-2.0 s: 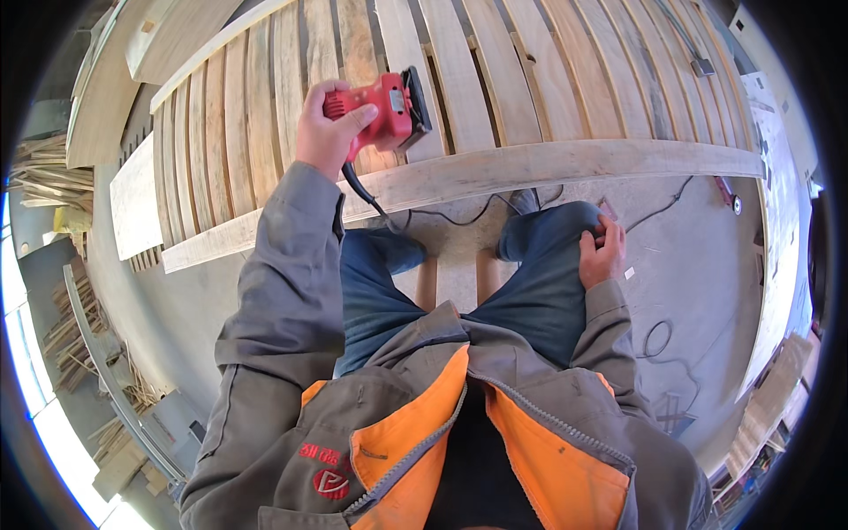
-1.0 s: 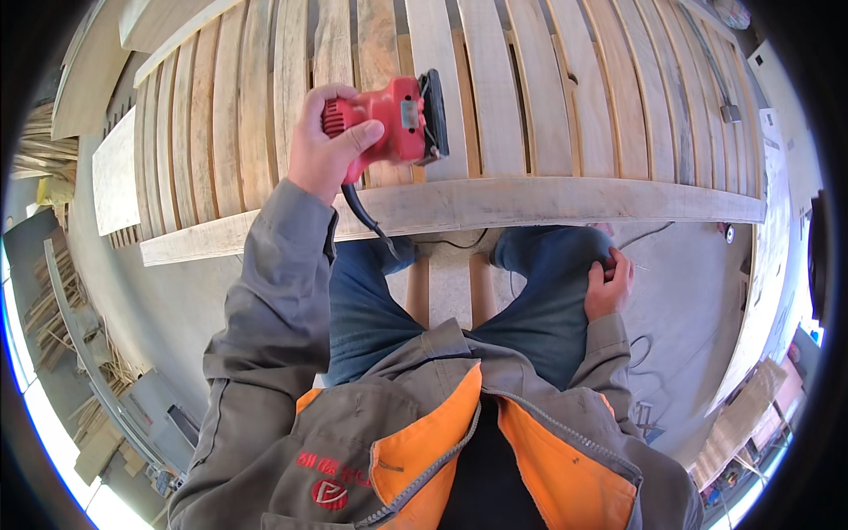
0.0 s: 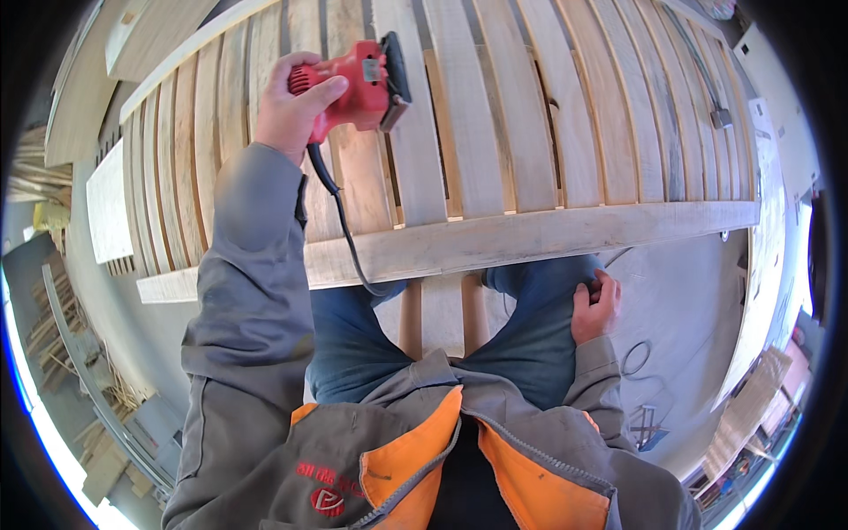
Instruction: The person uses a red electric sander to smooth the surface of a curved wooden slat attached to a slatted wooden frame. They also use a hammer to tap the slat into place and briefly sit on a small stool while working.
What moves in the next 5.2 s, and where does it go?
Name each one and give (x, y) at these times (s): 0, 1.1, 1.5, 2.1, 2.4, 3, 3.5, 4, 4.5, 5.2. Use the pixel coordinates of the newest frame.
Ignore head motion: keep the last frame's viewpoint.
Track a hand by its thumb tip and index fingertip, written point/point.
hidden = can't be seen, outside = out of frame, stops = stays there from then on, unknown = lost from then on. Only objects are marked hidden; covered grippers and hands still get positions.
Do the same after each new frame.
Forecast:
red electric sander: (355, 89) (342, 105) (346, 136) (329, 35) (331, 16) outside outside outside (332, 12) (343, 34)
left hand: (341, 80)/(318, 58) (317, 92)/(306, 80) (326, 129)/(310, 111) (321, 9)/(312, 11) outside outside outside outside outside (337, 14)/(321, 5)

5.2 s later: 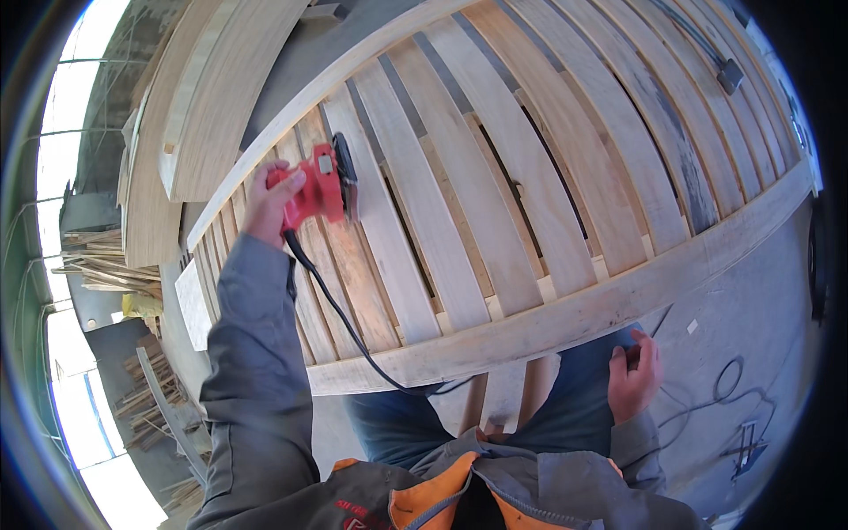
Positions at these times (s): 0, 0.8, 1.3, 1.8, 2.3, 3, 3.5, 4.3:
red electric sander: (314, 185) (303, 108) (316, 160) (351, 259) (376, 296) (358, 319) (376, 311) (347, 324)
left hand: (298, 174)/(287, 164) (291, 87)/(282, 85) (303, 148)/(288, 137) (341, 260)/(317, 241) (368, 296)/(338, 274) (356, 317)/(326, 286) (365, 295)/(345, 263) (347, 410)/(342, 401)
right hand: (621, 352)/(634, 334) (625, 357)/(637, 338) (625, 353)/(637, 334) (622, 351)/(636, 334) (627, 347)/(640, 331) (625, 343)/(638, 326) (445, 392)/(456, 337) (343, 332)/(329, 281)

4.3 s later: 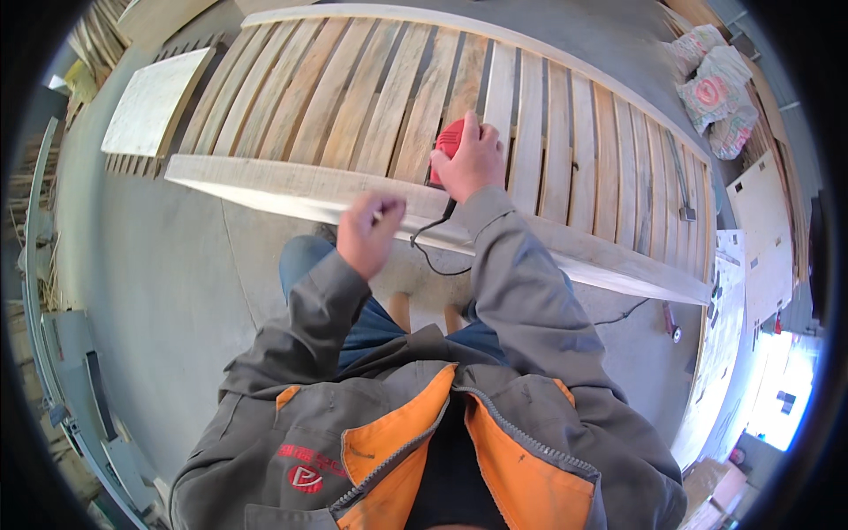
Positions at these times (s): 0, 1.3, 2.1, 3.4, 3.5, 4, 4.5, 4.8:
red electric sander: (452, 150) (454, 116) (451, 155) (461, 102) (463, 97) (466, 79) (471, 60) (467, 66)
small wooden stool: (427, 313) (387, 330) (401, 287) stops
left hand: (401, 211)/(399, 202) (396, 342)/(378, 349) (401, 243)/(400, 227) (494, 66)/(500, 63) (493, 62)/(499, 61) (495, 40)/(501, 40) (496, 25)/(502, 26) (494, 27)/(501, 28)
right hand: (442, 153)/(474, 117) (455, 127)/(469, 87) (446, 144)/(472, 119) (464, 75)/(475, 64) (466, 70)/(475, 59) (469, 53)/(475, 40) (471, 36)/(477, 24) (470, 45)/(478, 34)

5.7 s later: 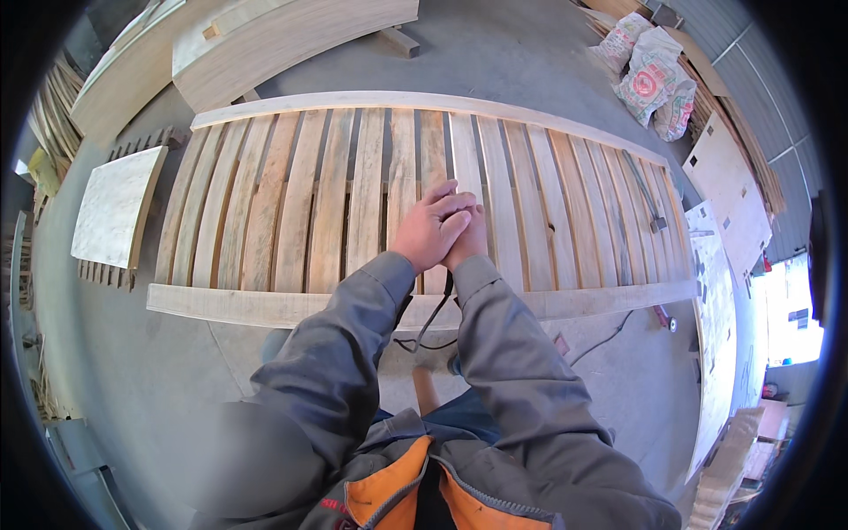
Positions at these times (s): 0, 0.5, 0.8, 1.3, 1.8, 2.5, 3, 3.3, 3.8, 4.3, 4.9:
red electric sander: hidden hidden hidden hidden (435, 184) hidden hidden hidden (441, 193) (445, 211) (518, 248)
left hand: (464, 217)/(470, 203) (463, 210)/(469, 195) (460, 186)/(465, 174) (458, 156)/(464, 149) (453, 129)/(456, 123) (453, 144)/(457, 135) (460, 208)/(462, 191) (446, 225)/(445, 200) (314, 368)/(314, 357) (326, 359)/(323, 350) (375, 386)/(377, 375)
right hand: (436, 223)/(442, 203) (436, 219)/(444, 192) (433, 197)/(440, 180) (435, 176)/(440, 161) (430, 150)/(434, 138) (435, 164)/(440, 145) (435, 218)/(442, 201) (432, 220)/(443, 195) (432, 181)/(446, 150) (444, 202)/(459, 172) (534, 265)/(560, 240)

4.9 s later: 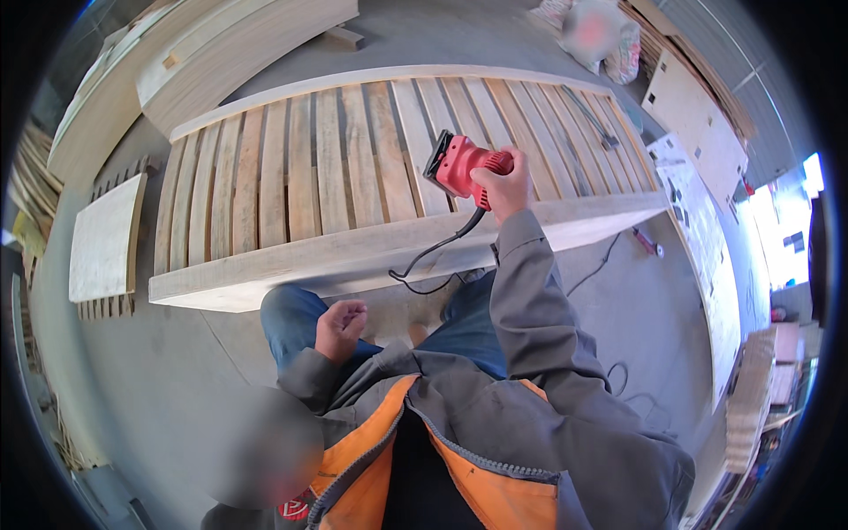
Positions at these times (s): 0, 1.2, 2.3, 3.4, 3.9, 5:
red electric sander: (464, 166) (499, 187) (502, 166) stops
left hand: (362, 317)/(363, 307) (353, 325)/(352, 320) (364, 329)/(358, 323) (361, 326)/(357, 318) (362, 329)/(360, 324) (359, 325)/(356, 326)
right hand: (477, 171)/(500, 152) (510, 195)/(534, 184) (526, 170)/(533, 169) (538, 220)/(546, 215) (487, 232)/(493, 218) (485, 241)/(487, 236)

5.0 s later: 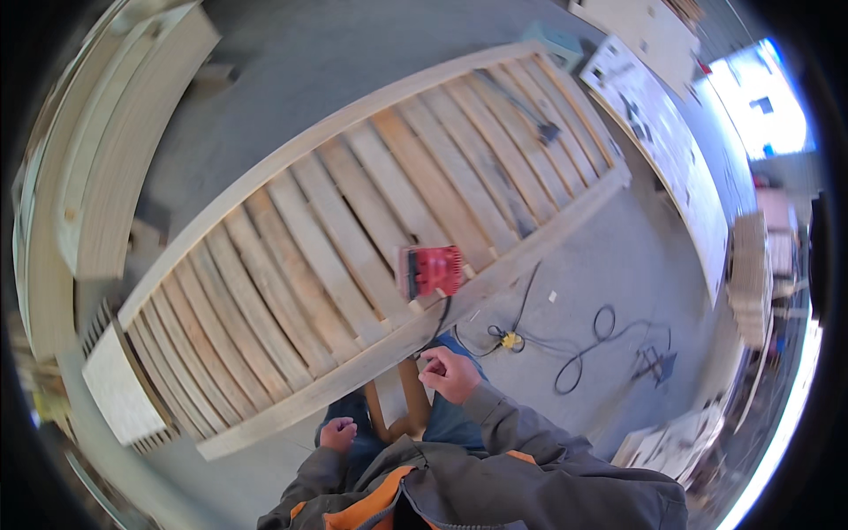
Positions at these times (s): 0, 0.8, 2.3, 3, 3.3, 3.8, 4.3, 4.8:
metal hammer: (526, 111) (526, 111) (526, 111) (526, 111) (522, 123) (541, 126) (663, 121) (656, 48)
left hand: (355, 425)/(353, 422) (413, 368)/(408, 362) (515, 281)/(489, 247) (525, 257)/(507, 234) (533, 159)/(516, 135) (547, 155)/(533, 144) (654, 127)/(640, 122) (660, 67)/(652, 58)
right hand: (423, 377)/(425, 358) (526, 371)/(531, 363) (594, 399)/(595, 396) (653, 292)/(652, 288) (673, 261)/(671, 260) (671, 259)/(667, 257) (686, 179)/(684, 178) (673, 99)/(666, 80)

